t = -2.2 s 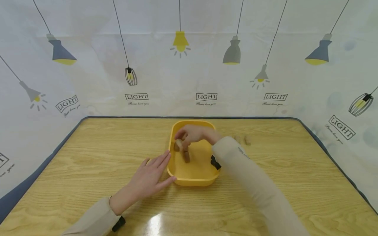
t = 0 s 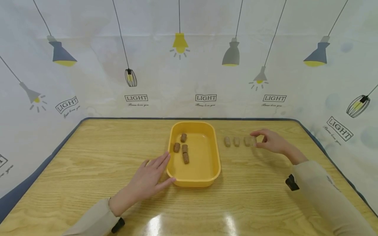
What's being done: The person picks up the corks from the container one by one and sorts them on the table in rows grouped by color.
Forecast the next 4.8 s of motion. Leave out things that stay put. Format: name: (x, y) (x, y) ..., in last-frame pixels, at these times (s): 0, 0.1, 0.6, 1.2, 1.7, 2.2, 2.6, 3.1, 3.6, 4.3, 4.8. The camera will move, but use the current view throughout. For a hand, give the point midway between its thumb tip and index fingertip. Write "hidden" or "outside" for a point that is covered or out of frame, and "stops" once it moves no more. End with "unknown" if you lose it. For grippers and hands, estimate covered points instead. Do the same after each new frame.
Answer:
right hand: (249, 138) (251, 138) (255, 136) (255, 138) (255, 138) (256, 136) (251, 128) (234, 118) (215, 111) (188, 119) (181, 127)

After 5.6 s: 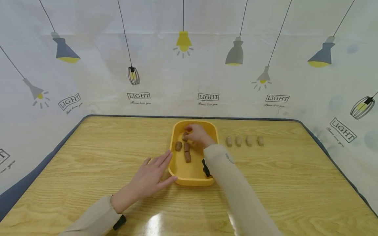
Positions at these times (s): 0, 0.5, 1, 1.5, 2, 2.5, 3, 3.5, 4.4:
dark brown cork: (185, 136) (186, 135) (186, 135) (186, 125) (191, 121) (200, 127) (207, 133) (221, 136) (234, 153)
right hand: (185, 133) (184, 137) (185, 136) (186, 125) (191, 122) (199, 127) (206, 133) (219, 136) (232, 150)

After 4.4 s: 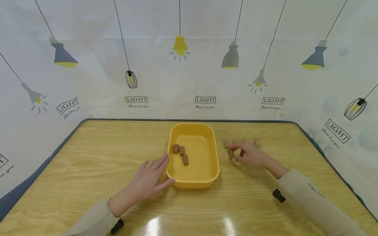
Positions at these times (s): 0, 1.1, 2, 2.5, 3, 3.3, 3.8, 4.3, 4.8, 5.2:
dark brown cork: (176, 149) (176, 149) (176, 149) (176, 149) (176, 149) (176, 149) (176, 148) (176, 147) (178, 140) (179, 133)
right hand: (229, 152) (228, 152) (195, 128) (181, 132) (179, 140) (178, 145) (177, 149) (178, 148) (180, 142) (180, 135)

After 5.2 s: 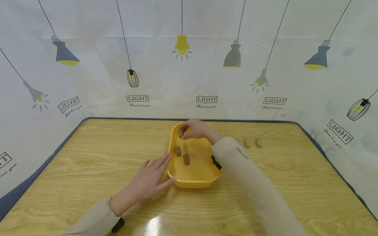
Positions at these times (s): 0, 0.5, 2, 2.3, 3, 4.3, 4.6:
dark brown cork: (181, 132) (191, 132) (234, 148) (239, 154) (240, 158) stops
right hand: (182, 134) (191, 132) (232, 146) (237, 152) (239, 155) (232, 141) (222, 137)

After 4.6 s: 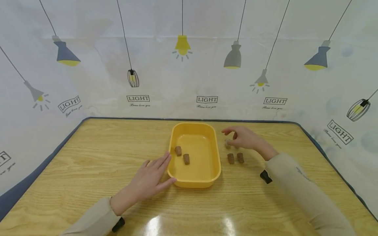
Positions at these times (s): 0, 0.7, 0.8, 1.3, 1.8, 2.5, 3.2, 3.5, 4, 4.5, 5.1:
dark brown cork: (178, 151) (178, 151) (178, 151) (178, 151) (178, 151) (178, 150) (179, 145) (183, 137) (193, 136) (199, 140) (210, 143)
right hand: (222, 137) (198, 135) (195, 133) (183, 132) (179, 137) (178, 149) (180, 144) (183, 137) (192, 135) (198, 139) (208, 142)

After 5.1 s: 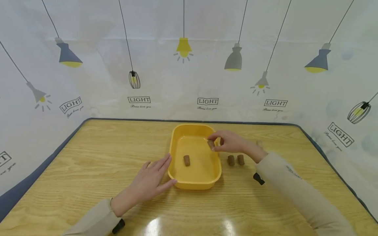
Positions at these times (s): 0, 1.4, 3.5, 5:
dark brown cork: (211, 144) (250, 156) (252, 160) (252, 160)
right hand: (209, 143) (247, 153) (219, 133) (181, 146)

